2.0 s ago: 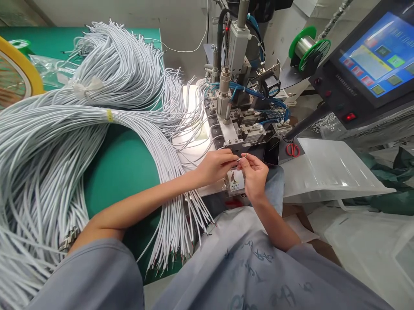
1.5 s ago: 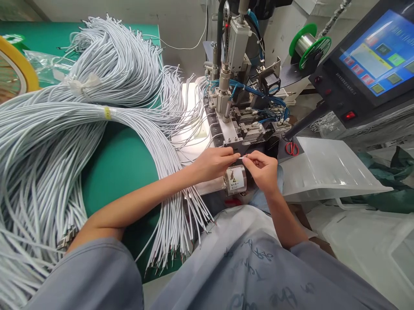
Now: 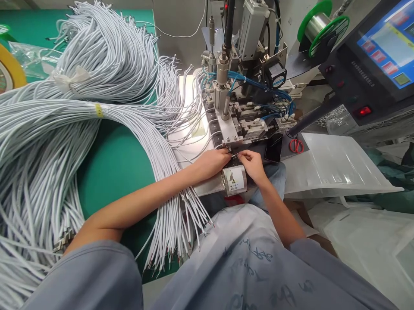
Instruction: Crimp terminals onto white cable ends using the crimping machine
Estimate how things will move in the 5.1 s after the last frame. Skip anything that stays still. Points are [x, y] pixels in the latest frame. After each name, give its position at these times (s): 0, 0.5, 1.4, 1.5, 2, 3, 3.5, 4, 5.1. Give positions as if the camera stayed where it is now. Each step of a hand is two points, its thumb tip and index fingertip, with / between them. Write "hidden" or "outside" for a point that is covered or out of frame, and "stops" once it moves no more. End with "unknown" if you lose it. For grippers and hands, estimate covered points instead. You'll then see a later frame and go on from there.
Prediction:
white cable: [233, 156] [234, 155] [230, 157] [229, 156] [225, 152] hidden hidden hidden hidden
white cable: hidden hidden hidden hidden [207, 202] [241, 162] [241, 163] [240, 163] [238, 161]
left hand: [227, 158]/[227, 161] [225, 162]/[230, 160] [216, 161]/[215, 167] [213, 158]/[214, 166] [216, 155]/[215, 160] [237, 163]/[241, 166] [239, 166]/[242, 169] [235, 164]/[239, 168] [238, 164]/[239, 167]
right hand: [237, 155]/[237, 158] [238, 156]/[237, 158] [236, 152]/[241, 159] [244, 153]/[245, 159] [212, 202]/[210, 209] [247, 162]/[244, 161] [241, 163]/[242, 165] [241, 163]/[242, 168] [241, 158]/[237, 159]

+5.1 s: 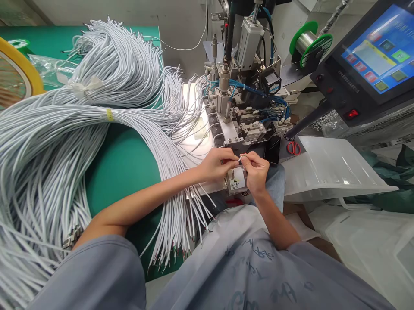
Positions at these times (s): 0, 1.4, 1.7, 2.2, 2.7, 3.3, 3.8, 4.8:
white cable: [239, 160] [235, 157] [235, 158] [235, 158] [224, 150] hidden hidden hidden
left hand: [239, 162]/[240, 165] [227, 160]/[234, 158] [227, 162]/[232, 158] [224, 164]/[231, 158] [213, 155]/[217, 153] [234, 158]/[236, 160] [235, 155]/[236, 160] [229, 153]/[227, 159]
right hand: [241, 157]/[238, 158] [238, 156]/[238, 158] [237, 155]/[238, 158] [236, 154]/[238, 159] [230, 181]/[229, 186] [239, 161]/[241, 160] [238, 154]/[236, 156] [236, 154]/[237, 161]

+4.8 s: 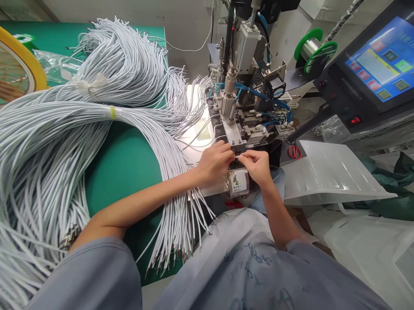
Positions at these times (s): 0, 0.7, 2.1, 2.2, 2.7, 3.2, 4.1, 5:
white cable: hidden hidden hidden hidden hidden hidden [246, 166] [243, 157]
left hand: [232, 155]/[230, 161] [231, 161]/[230, 165] [230, 163]/[232, 163] [230, 164]/[232, 164] [221, 165]/[220, 169] [218, 161]/[219, 164] [243, 166]/[243, 165] [240, 159]/[246, 160]
right hand: [239, 156]/[240, 163] [241, 157]/[240, 160] [239, 156]/[240, 159] [238, 156]/[240, 160] [243, 155]/[236, 157] [251, 169]/[242, 169] [242, 168]/[242, 167] [249, 157]/[247, 154]

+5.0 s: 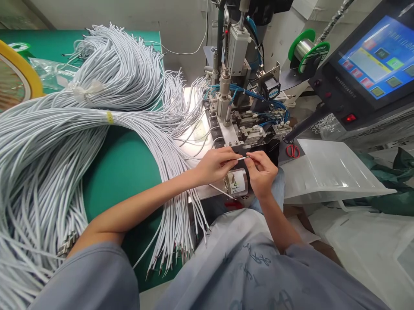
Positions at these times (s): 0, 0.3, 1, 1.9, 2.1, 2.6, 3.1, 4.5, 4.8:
white cable: [241, 158] [240, 160] [237, 161] [237, 161] [236, 164] [236, 159] [236, 160] [230, 162] [230, 161]
left hand: [237, 161]/[243, 161] [238, 163]/[241, 166] [235, 161]/[234, 165] [230, 162]/[235, 166] [236, 166]/[238, 169] [228, 162]/[232, 164] [228, 163]/[232, 161] [219, 167]/[217, 171] [219, 167]/[219, 171]
right hand: [246, 159]/[244, 156] [241, 160]/[239, 160] [240, 159]/[237, 162] [240, 160]/[240, 168] [240, 159]/[237, 166] [243, 159]/[242, 164] [238, 159]/[239, 162] [239, 157]/[239, 163] [240, 163]/[232, 161]

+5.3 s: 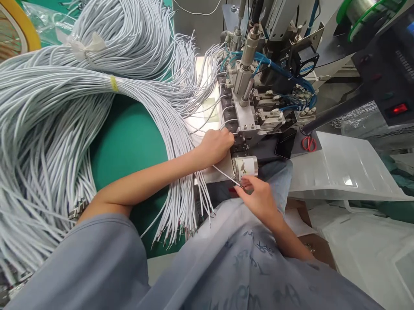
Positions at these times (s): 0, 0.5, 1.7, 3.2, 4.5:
white cable: [228, 177] [256, 153] [253, 147] [246, 145] [245, 146]
left hand: [224, 140]/[225, 142] [251, 154]/[254, 155] [244, 148]/[247, 152] [236, 150]/[242, 146] [238, 152]/[237, 155]
right hand: [239, 183]/[239, 178] [260, 153]/[263, 148] [256, 148]/[252, 153] [248, 144]/[247, 147] [218, 190]/[215, 196]

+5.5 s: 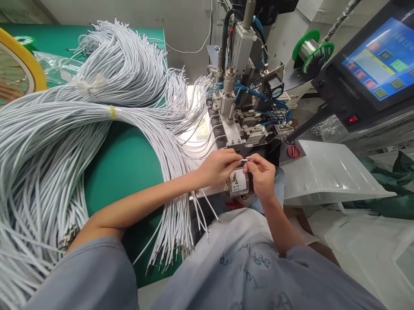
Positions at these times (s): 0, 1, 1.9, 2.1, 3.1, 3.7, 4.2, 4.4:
white cable: [244, 160] [239, 162] [236, 158] [236, 159] [234, 160] [230, 155] hidden hidden
white cable: [210, 205] [210, 205] [210, 205] [210, 205] [210, 205] [211, 198] [245, 164] [244, 165]
left hand: [241, 162]/[243, 163] [239, 163]/[234, 168] [231, 160]/[232, 165] [231, 160]/[231, 165] [223, 165]/[222, 168] [225, 162]/[224, 165] [243, 165]/[244, 165] [241, 166]/[246, 169]
right hand: [249, 163]/[246, 161] [241, 160]/[238, 160] [244, 157]/[240, 159] [240, 157]/[240, 160] [238, 154]/[242, 162] [217, 207]/[212, 202] [249, 164]/[249, 163] [245, 165]/[246, 166]

